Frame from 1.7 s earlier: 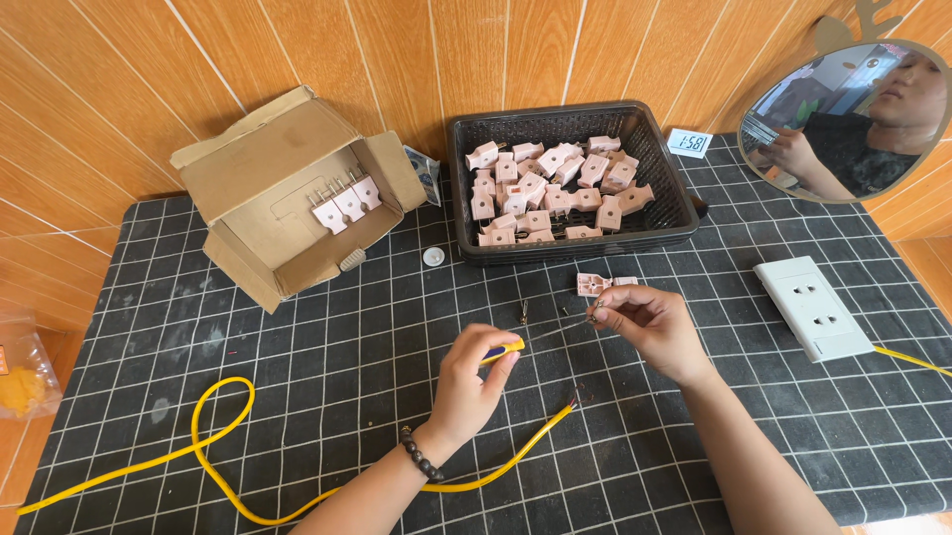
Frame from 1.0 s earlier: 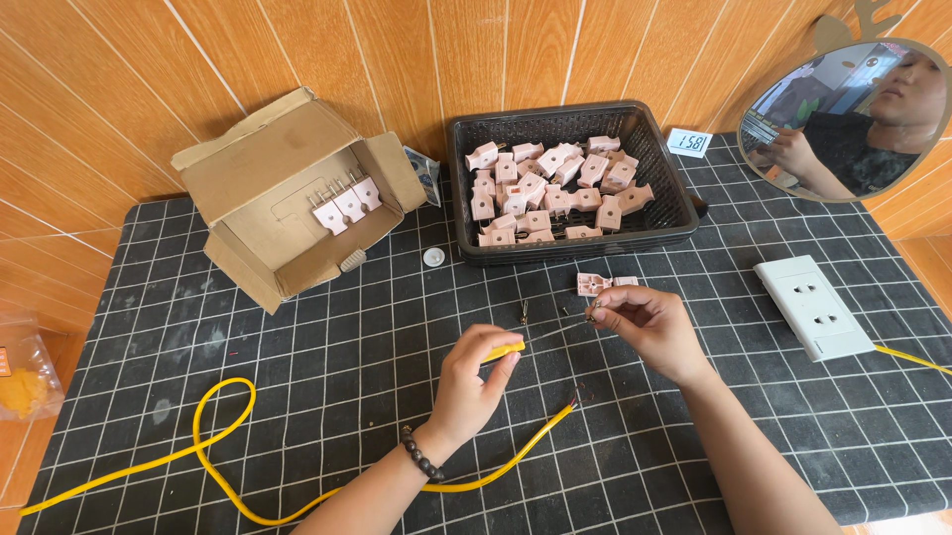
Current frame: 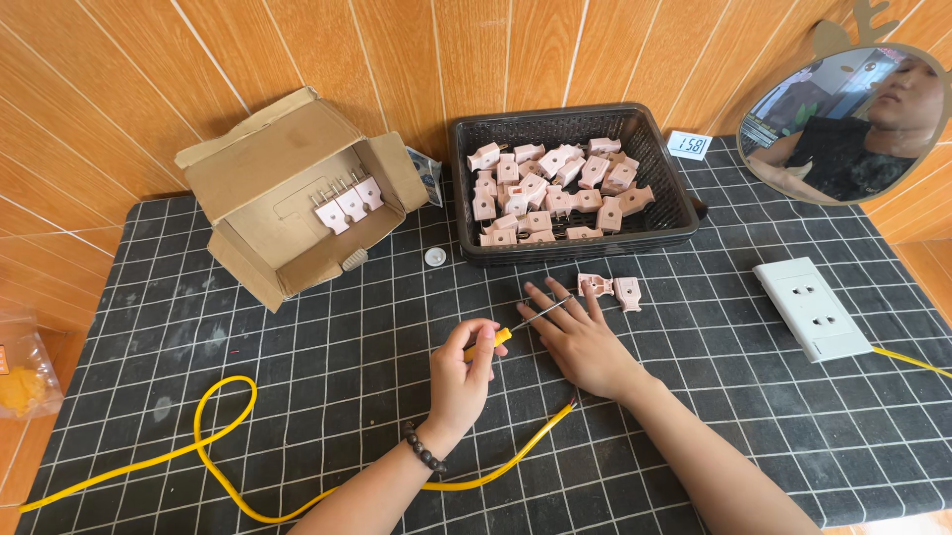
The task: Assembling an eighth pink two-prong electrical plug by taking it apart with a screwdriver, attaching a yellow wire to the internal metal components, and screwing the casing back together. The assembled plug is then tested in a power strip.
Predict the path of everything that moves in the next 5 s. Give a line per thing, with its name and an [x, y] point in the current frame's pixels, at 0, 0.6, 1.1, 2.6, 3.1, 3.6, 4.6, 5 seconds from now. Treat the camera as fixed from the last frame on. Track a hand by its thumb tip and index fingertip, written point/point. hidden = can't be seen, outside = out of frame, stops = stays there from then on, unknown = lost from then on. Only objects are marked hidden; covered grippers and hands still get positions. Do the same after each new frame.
yellow-handled screwdriver: [506, 334] [508, 338] [511, 338] [525, 348] stops
metal plug prong: [531, 327] [537, 345] [584, 310] [603, 320] stops
left hand: [490, 331]/[500, 330] [492, 333]/[503, 332] [494, 336]/[507, 335] [520, 357]/[525, 350] [520, 357]/[529, 349] [506, 348]/[521, 352] [508, 348]/[518, 342] [511, 350]/[517, 339]
right hand: [548, 337]/[521, 308] [544, 343]/[546, 339] [591, 314]/[590, 304] [602, 317]/[598, 322] [599, 321]/[597, 321] [595, 319]/[595, 320] [596, 312]/[597, 317] [596, 310]/[598, 315]

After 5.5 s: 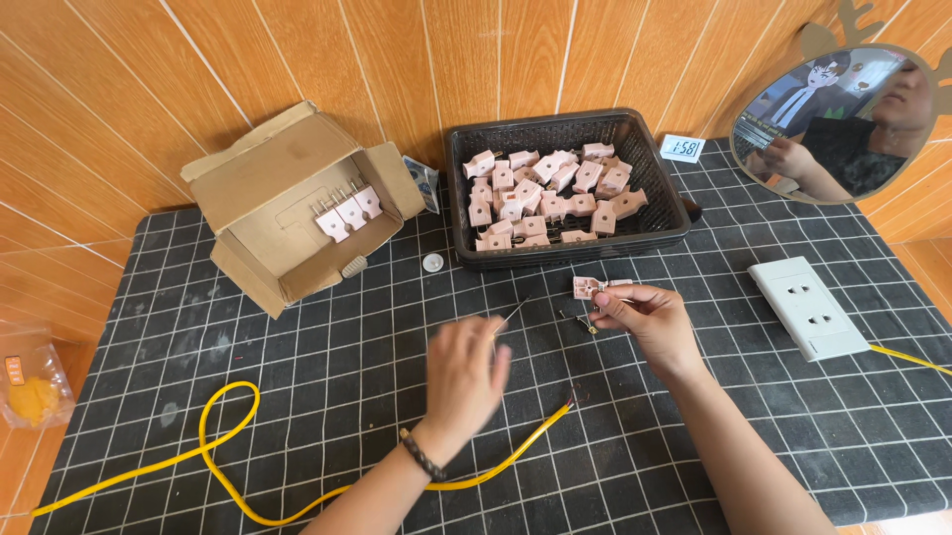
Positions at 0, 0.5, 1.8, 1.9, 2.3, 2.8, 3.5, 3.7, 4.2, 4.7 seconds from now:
metal plug prong: [601, 294] [600, 295] [554, 341] [553, 342] [551, 344] [560, 347] [568, 335] stops
left hand: [503, 346]/[505, 323] [562, 436]/[564, 399] [533, 378]/[540, 396] [537, 383]/[542, 400] [532, 378]/[539, 395] [531, 377]/[539, 395] [529, 387]/[529, 368] [526, 381]/[528, 372] [521, 374]/[524, 367] [440, 319]/[461, 316]
right hand: [598, 295]/[594, 292] [599, 307]/[599, 300] [564, 347]/[561, 338] [563, 348]/[558, 339] [564, 350]/[558, 342] [570, 344]/[566, 342] [576, 329]/[570, 333] [573, 335]/[570, 330] [574, 344]/[574, 330] [577, 335]/[578, 325]

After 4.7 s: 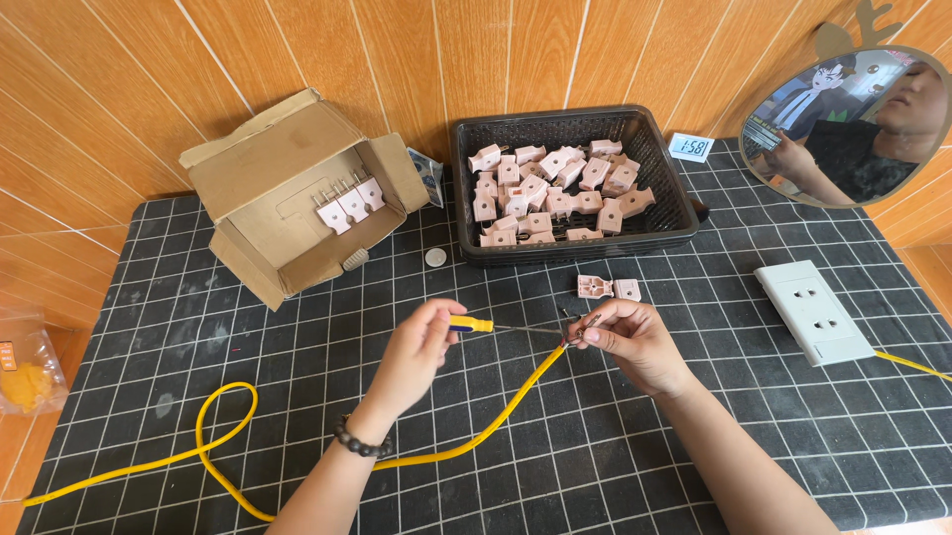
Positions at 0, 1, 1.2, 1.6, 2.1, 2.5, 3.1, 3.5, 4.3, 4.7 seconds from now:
yellow-handled screwdriver: [485, 325] [484, 341] [486, 344] [486, 350] [487, 353] [489, 342] [492, 354] [501, 356] [491, 353] [493, 357]
left hand: [444, 316]/[464, 313] [475, 340]/[478, 332] [477, 341]/[482, 335] [478, 345]/[481, 344] [478, 344]/[482, 352] [483, 349]/[490, 351] [488, 365]/[492, 355] [492, 370]/[504, 358] [483, 345]/[496, 358] [489, 361]/[496, 366]

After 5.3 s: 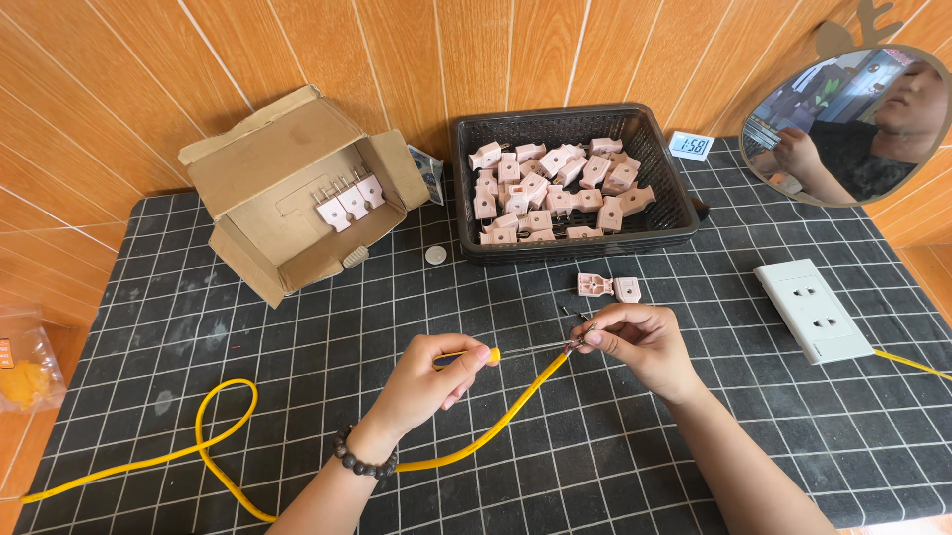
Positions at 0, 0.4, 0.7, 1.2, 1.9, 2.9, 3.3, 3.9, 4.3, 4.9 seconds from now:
yellow-handled screwdriver: [494, 355] [496, 357] [502, 357] [496, 346] [525, 401] stops
metal plug prong: [579, 337] [576, 337] [576, 334] [574, 325] [585, 326] [598, 324] stops
left hand: [486, 352]/[496, 366] [491, 355]/[502, 366] [505, 372]/[508, 352] [500, 357]/[495, 347] [536, 403]/[528, 394] stops
right hand: [584, 336]/[585, 332] [583, 334]/[583, 329] [586, 326]/[584, 322] [588, 319]/[585, 313] [586, 314]/[595, 305] [608, 320]/[602, 319] [609, 323]/[601, 319] [609, 320]/[602, 316] stops

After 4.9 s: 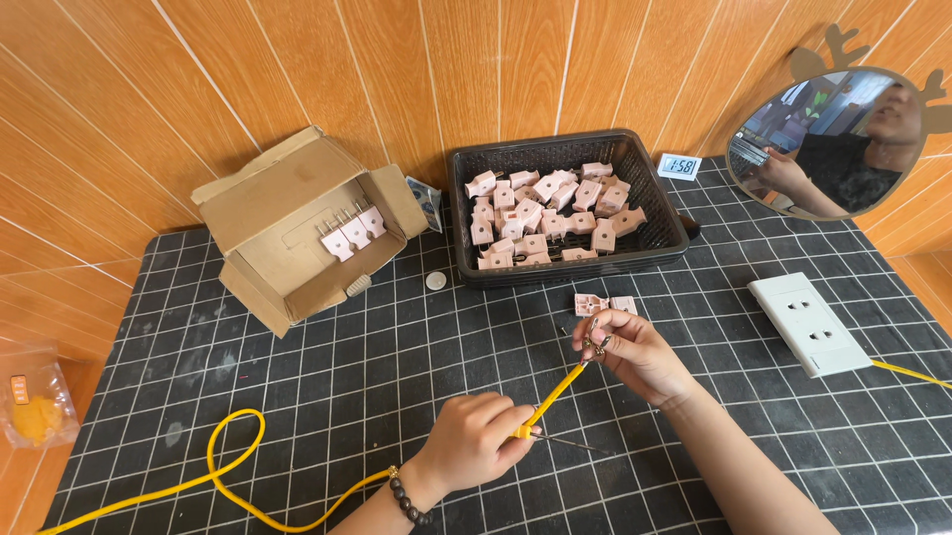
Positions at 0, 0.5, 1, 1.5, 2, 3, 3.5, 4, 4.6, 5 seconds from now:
yellow-handled screwdriver: [525, 431] [524, 430] [525, 432] [541, 447] [533, 438] [498, 377] [497, 377] [497, 374] [506, 384] [502, 384]
metal plug prong: [602, 346] [600, 343] [604, 348] [598, 345] [600, 345] [596, 354] [589, 356] [585, 358] [583, 356] [575, 361]
metal plug prong: [589, 339] [588, 340] [589, 339] [581, 337] [583, 336] [578, 347] [573, 352] stops
left hand: [535, 427]/[528, 419] [533, 424]/[528, 417] [535, 426]/[531, 413] [549, 440]/[546, 427] [541, 434]/[538, 419] [498, 386]/[504, 364] [492, 379]/[501, 367] [495, 384]/[498, 368] [502, 396]/[513, 391] [499, 390]/[502, 379]
right hand: [596, 337]/[593, 339] [597, 335]/[596, 336] [595, 336]/[594, 336] [587, 332]/[581, 329] [589, 330]/[584, 330] [584, 340]/[572, 328] [581, 343]/[573, 334] [575, 344]/[572, 339] stops

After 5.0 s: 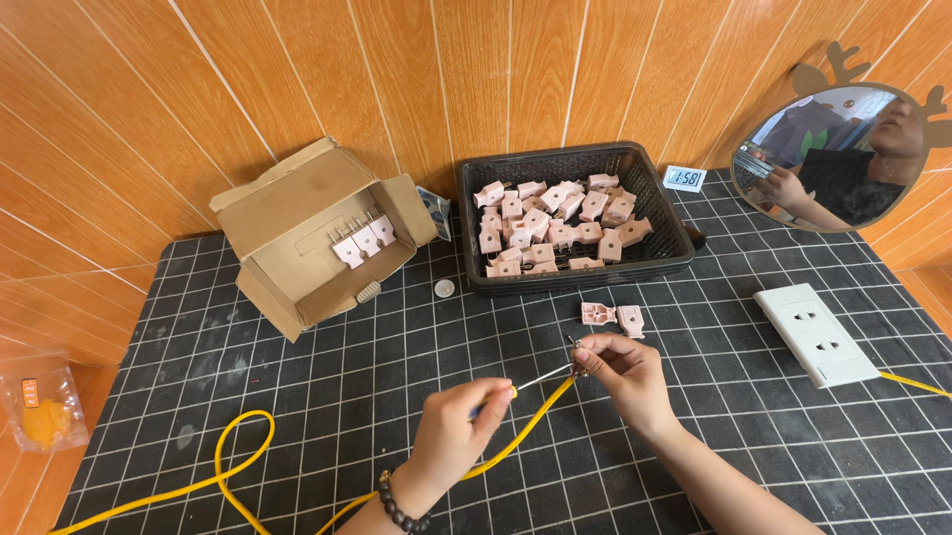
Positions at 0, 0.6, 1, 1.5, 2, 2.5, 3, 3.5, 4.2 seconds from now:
yellow-handled screwdriver: [512, 391] [520, 391] [510, 389] [513, 419] [516, 421] [515, 417] [509, 412] stops
metal plug prong: [583, 370] [583, 372] [582, 365] [580, 350] [578, 350] [584, 349] [578, 342] [567, 334] [569, 335]
metal plug prong: [574, 361] [574, 364] [571, 358] [568, 347] [569, 347] [573, 347] [569, 338] [555, 334] [557, 335]
pink plug casing half: [631, 320] [631, 320] [631, 320] [631, 320] [631, 320] [631, 320] [631, 320] [628, 318] [611, 329]
left hand: [509, 397]/[511, 386] [513, 398]/[532, 389] [512, 396]/[517, 385] [534, 421]/[524, 422] [537, 423]/[526, 425] [539, 419]/[533, 419] [534, 411]/[530, 416] stops
right hand: [579, 356]/[578, 348] [581, 359]/[578, 354] [580, 353]/[576, 348] [595, 343]/[576, 330] [585, 348]/[576, 334] [594, 340]/[584, 337] [590, 345]/[582, 336] [619, 330]/[640, 298] [616, 320]/[593, 312]

